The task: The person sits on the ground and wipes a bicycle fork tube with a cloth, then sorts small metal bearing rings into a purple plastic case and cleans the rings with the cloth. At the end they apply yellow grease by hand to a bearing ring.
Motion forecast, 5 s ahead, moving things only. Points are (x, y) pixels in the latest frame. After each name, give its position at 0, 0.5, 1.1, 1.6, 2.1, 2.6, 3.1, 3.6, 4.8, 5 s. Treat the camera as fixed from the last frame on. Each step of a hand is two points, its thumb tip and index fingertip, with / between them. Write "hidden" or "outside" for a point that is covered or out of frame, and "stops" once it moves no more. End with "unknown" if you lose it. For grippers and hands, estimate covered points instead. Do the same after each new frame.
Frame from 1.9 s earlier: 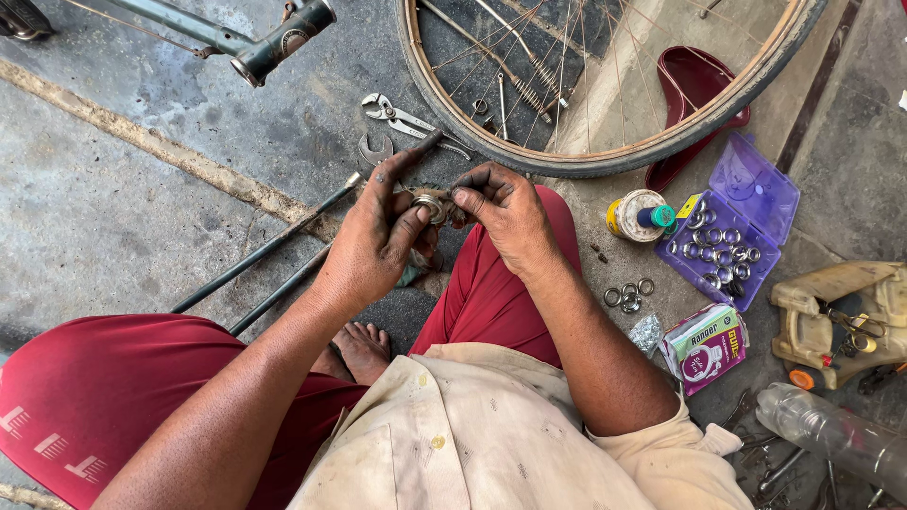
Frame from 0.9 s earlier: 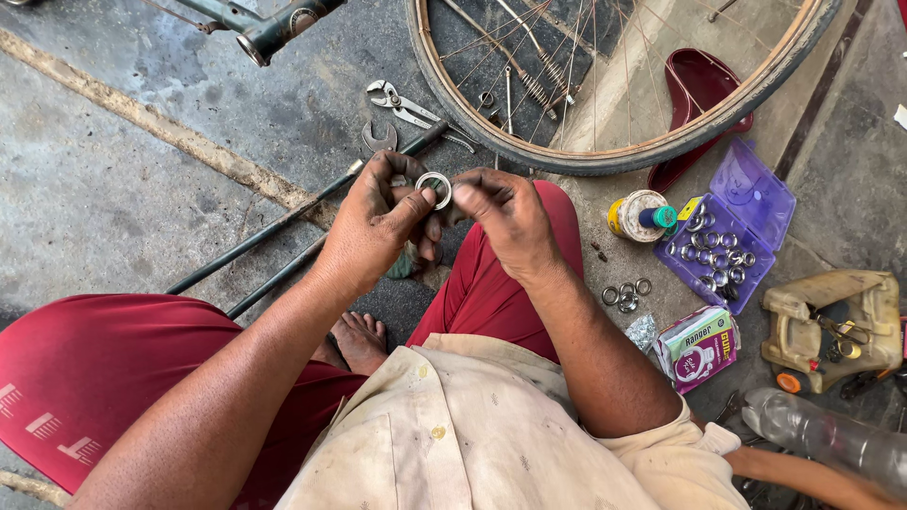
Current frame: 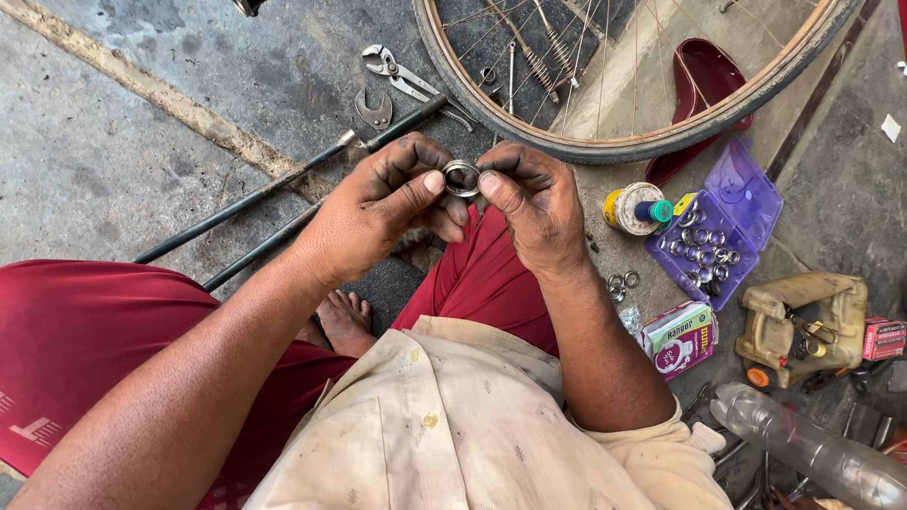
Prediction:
steel bearing ring: (461, 178) (462, 177) (459, 176) (558, 227) (556, 280) stops
steel bearing ring: (631, 279) (631, 279) (631, 279) (631, 279) (631, 279) (626, 282) (650, 269) (669, 269) hidden hidden
dirty brown-green rag: (421, 244) (419, 248) (421, 242) (398, 195) (361, 206) (369, 220) stops
left hand: (434, 177)/(448, 181) (430, 167)/(443, 185) (436, 175)/(445, 163) (371, 219)/(354, 208) (312, 269)/(287, 235) (326, 273)/(314, 250) (324, 268)/(313, 247) (328, 271)/(320, 254) stops
right hand: (486, 181)/(479, 178) (496, 168)/(482, 166) (486, 171)/(475, 175) (571, 236)/(581, 231) (579, 289)/(591, 283) (603, 297)/(613, 280) (643, 276)/(639, 271) (648, 269)/(651, 266) (593, 288)/(602, 287) (585, 292)/(595, 280)

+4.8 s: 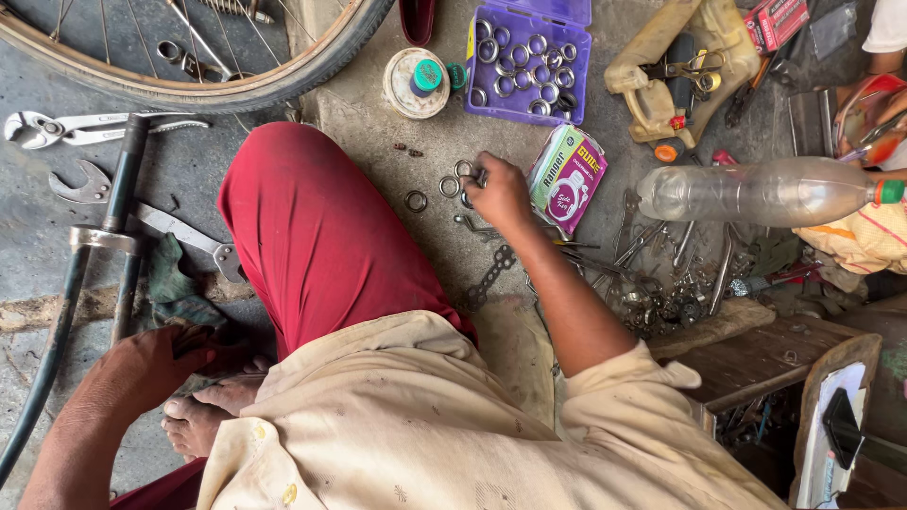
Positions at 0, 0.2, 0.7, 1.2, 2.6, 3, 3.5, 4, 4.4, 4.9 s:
steel bearing ring: (465, 169) (462, 169) (464, 145) (453, 136) (450, 145) (466, 159) stops
shiny steel bearing cup: hidden hidden hidden hidden hidden hidden (527, 115) (531, 84) (529, 71) (529, 81)
left hand: (210, 353)/(194, 342) (208, 353)/(189, 340) (212, 351)/(192, 340) (216, 351)/(194, 341) (214, 349)/(193, 338) (213, 350)/(191, 340) (205, 348)/(186, 336) (185, 355)/(187, 324) (182, 357)/(190, 340) (184, 356)/(185, 344)
right hand: (468, 175)/(475, 168) (465, 183)/(466, 165) (476, 151)/(473, 150) (474, 141)/(470, 139) (469, 147)/(467, 150) (452, 192)/(460, 182) (544, 87)/(532, 91) (550, 76)/(542, 61) (534, 68)/(537, 52) (536, 72)/(539, 54)

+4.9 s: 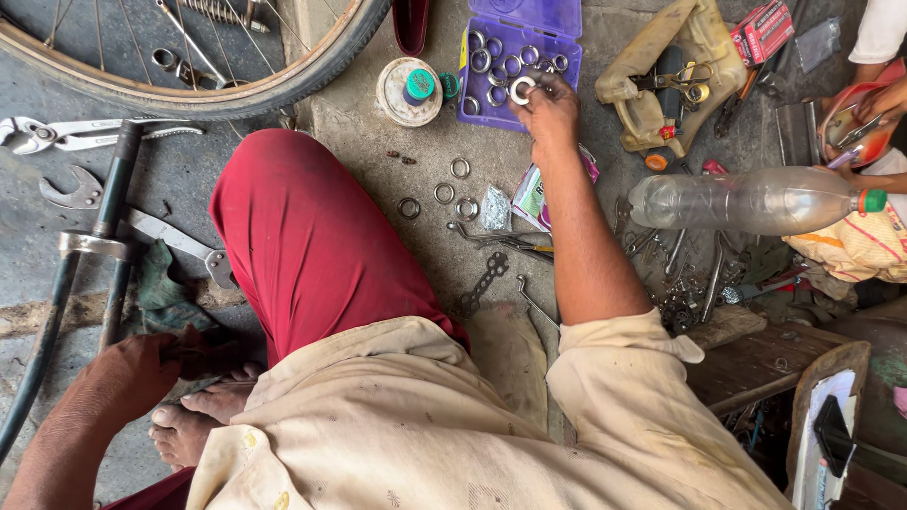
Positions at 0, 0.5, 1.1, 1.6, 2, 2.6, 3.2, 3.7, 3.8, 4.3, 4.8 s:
yellow grease tub: (408, 93) (408, 93) (408, 93) (396, 93) (335, 173) (256, 313) (144, 267) (274, 257) (290, 245) (414, 94) (415, 94)
dirty white tub lid: (408, 91) (408, 91) (408, 91) (397, 87) (365, 168) (273, 315) (263, 283) (483, 307) stops
small blue bottle with green cap: (418, 86) (418, 86) (361, 131) stops
dirty brown-green rag: (167, 295) (168, 330) (134, 361) stops
left hand: (175, 363)/(176, 351) (166, 363)/(146, 336) (188, 339)/(176, 309) (196, 337)/(187, 310) (242, 256)/(222, 213) (229, 256)/(272, 255) (51, 252)/(138, 218) (183, 220)/(256, 219) (205, 210)/(276, 213) (244, 256)/(269, 256) (250, 248)/(265, 245)
right hand: (528, 83)/(531, 65) (431, 112)/(443, 63) (373, 138)/(354, 100) (416, 136)/(374, 56) (337, 183)/(368, 105) (288, 284)/(262, 261) (318, 282)/(313, 261) (414, 271)/(423, 195) (368, 307)/(367, 198) (411, 135)/(406, 37) (437, 195)/(436, 178)

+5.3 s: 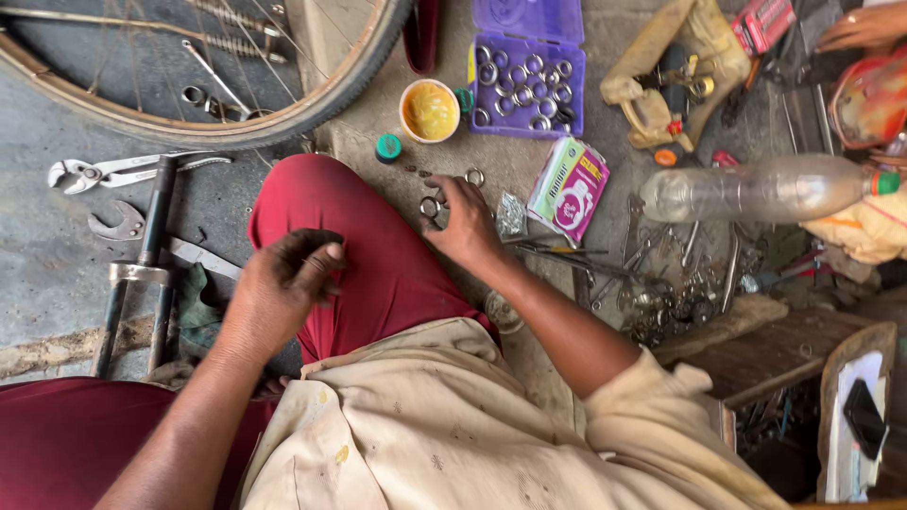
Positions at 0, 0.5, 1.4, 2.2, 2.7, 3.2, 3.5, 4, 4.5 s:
steel bearing ring: (429, 207) (292, 266) hidden (296, 267) (284, 268) (284, 250) (313, 270) (276, 272) (283, 277)
left hand: (336, 246)/(339, 243) (296, 265)/(311, 232) (281, 229)/(288, 240) (250, 252)/(288, 255) (236, 257)/(270, 261) (232, 266)/(269, 249) (255, 290)/(300, 263) (233, 301)/(264, 289) (253, 313)/(270, 300)
right hand: (421, 224)/(421, 186) (454, 156)/(437, 100) (462, 143)/(410, 132) (402, 248)/(306, 272) (427, 263)/(302, 225) (427, 334)/(326, 176) (433, 353)/(379, 209) (475, 271)/(335, 190) (414, 363)/(381, 190)

